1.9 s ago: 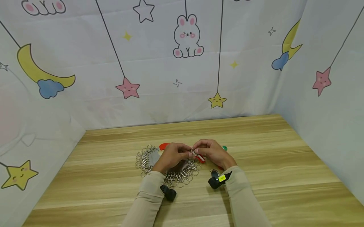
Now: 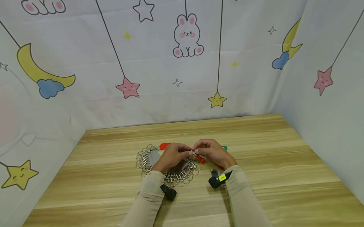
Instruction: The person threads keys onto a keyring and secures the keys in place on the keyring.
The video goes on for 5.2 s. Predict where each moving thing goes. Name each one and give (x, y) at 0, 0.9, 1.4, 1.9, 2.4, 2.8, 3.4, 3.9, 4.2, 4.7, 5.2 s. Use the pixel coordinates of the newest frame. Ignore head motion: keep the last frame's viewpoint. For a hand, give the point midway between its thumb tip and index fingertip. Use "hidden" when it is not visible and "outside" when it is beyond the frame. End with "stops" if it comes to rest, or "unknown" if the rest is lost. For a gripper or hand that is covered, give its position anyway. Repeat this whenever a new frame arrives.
silver key with red tag: (201, 158) (207, 153) stops
silver key with green tag: (224, 148) (224, 148) (224, 148) (224, 148) (222, 152) (219, 139) (229, 135) (221, 144) (221, 143) (213, 140) (221, 139)
left hand: (190, 151) (189, 151) (190, 156) (196, 159) (195, 159) (191, 155) (189, 154) stops
right hand: (191, 149) (195, 146) (202, 140) (219, 140) (215, 147) (219, 137) (223, 131) (213, 134) (213, 136) (214, 136) (220, 133)

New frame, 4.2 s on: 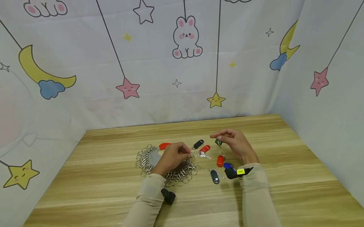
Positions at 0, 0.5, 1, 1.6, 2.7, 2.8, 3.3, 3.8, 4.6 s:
silver key with green tag: (219, 143) (212, 139) (219, 138) (208, 157) (201, 160) stops
right hand: (212, 136) (213, 136) (219, 133) (199, 149) (191, 152) stops

